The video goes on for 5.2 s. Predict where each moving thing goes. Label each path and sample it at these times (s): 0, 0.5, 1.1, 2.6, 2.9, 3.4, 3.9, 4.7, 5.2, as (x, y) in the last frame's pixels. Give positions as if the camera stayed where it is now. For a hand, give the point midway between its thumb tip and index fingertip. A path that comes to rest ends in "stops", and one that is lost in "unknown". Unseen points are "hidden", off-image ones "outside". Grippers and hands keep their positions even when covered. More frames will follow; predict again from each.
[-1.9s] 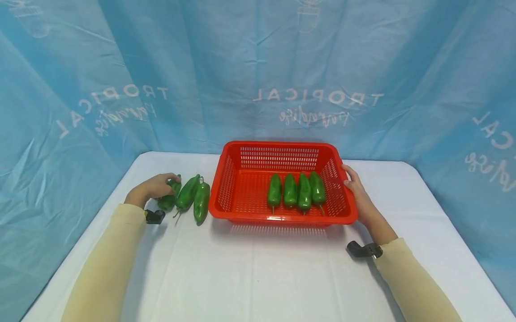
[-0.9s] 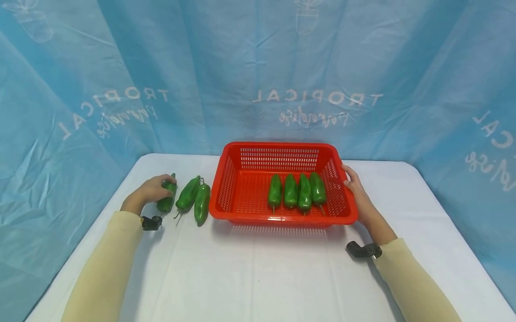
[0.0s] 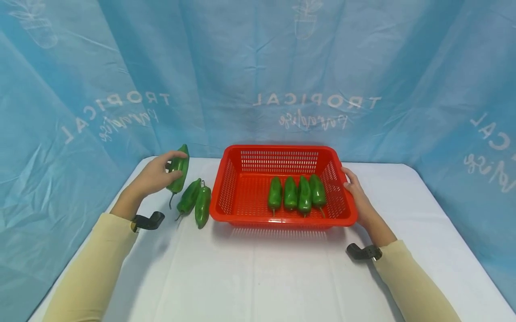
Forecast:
green pepper: (179, 170) (194, 160) (220, 152) (258, 162) (258, 164) (257, 170) (256, 177) (257, 185) (260, 189)
left hand: (185, 165) (200, 156) (229, 151) (266, 161) (266, 162) (264, 168) (262, 171) (264, 180) (267, 182)

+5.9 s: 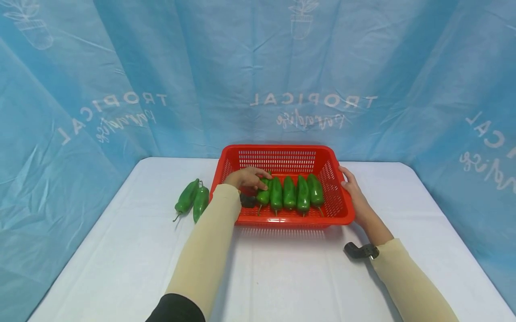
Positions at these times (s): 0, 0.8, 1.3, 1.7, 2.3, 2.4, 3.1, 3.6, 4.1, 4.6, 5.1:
left hand: (271, 184) (273, 186) (272, 189) (269, 184) (249, 171) (244, 171) (209, 186) (201, 185) (193, 181) (192, 189) (192, 191)

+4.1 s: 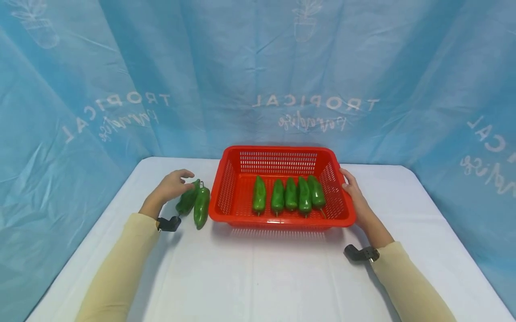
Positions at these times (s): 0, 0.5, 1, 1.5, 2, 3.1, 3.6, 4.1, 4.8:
green pepper: (188, 198) (188, 198) (187, 198) (186, 198) (186, 185) (190, 167) (207, 161) (230, 154) (250, 150)
left hand: (194, 182) (194, 189) (193, 192) (193, 195) (193, 182) (196, 165) (214, 163) (238, 156) (260, 153)

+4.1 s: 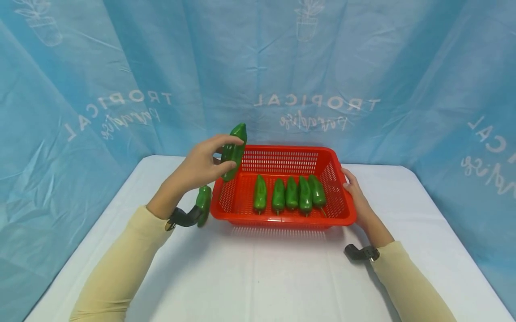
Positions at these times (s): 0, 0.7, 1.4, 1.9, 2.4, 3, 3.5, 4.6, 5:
green pepper: (233, 152) (253, 149) (271, 157) (274, 156) (274, 161) (266, 170) (264, 172) (249, 189) (250, 190)
left hand: (240, 155) (261, 152) (281, 158) (283, 157) (282, 161) (274, 168) (273, 170) (257, 184) (256, 185)

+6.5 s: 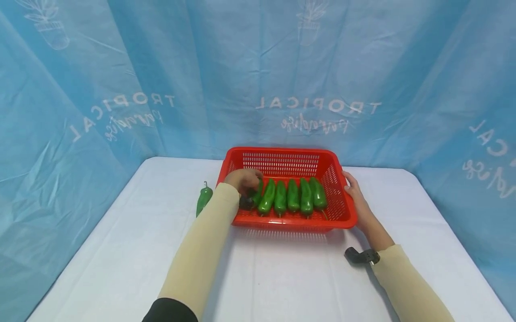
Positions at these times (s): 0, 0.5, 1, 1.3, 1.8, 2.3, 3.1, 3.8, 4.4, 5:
green pepper: (203, 202) (203, 202) (203, 202) (203, 202) (203, 202) (203, 202) (204, 207) (203, 207) (204, 197) (194, 188)
left hand: (262, 185) (259, 176) (231, 171) (210, 175) (200, 187) (207, 196) (206, 202) (207, 212) (209, 189) (198, 185)

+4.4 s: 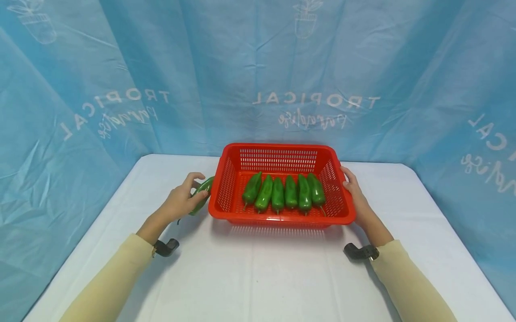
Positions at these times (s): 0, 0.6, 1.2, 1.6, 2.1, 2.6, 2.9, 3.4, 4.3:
green pepper: (201, 195) (190, 186) (192, 176) (196, 176) (201, 169) (215, 163) (219, 161) (231, 155) (247, 156)
left hand: (206, 187) (195, 183) (193, 167) (198, 171) (204, 165) (220, 161) (225, 159) (237, 153) (257, 153)

